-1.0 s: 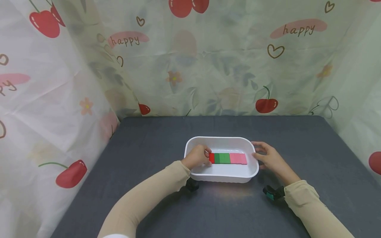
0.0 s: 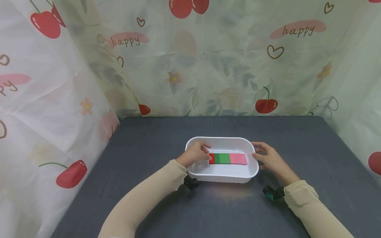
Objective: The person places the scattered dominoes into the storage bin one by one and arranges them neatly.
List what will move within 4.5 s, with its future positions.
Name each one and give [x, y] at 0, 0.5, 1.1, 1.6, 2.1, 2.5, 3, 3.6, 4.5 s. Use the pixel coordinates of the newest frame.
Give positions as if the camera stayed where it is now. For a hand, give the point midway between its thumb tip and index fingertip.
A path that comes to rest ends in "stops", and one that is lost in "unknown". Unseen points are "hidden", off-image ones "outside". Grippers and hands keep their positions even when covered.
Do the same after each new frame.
yellow domino: hidden hidden [150, 185] [150, 185] [150, 185] [150, 185] [150, 185] [150, 185] [181, 146]
left hand: [210, 152] [192, 145] [160, 165] [147, 170] [149, 177] [152, 181] [153, 183] [153, 183] [181, 146]

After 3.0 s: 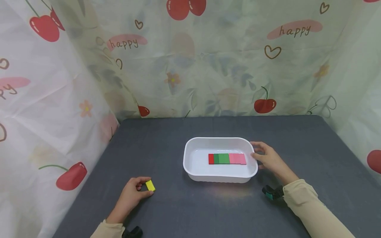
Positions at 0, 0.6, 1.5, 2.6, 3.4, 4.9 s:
yellow domino: [150, 186] [150, 186] [180, 147] [209, 154] [206, 158] [206, 159]
left hand: [153, 184] [153, 184] [181, 147] [209, 155] [205, 157] [205, 158]

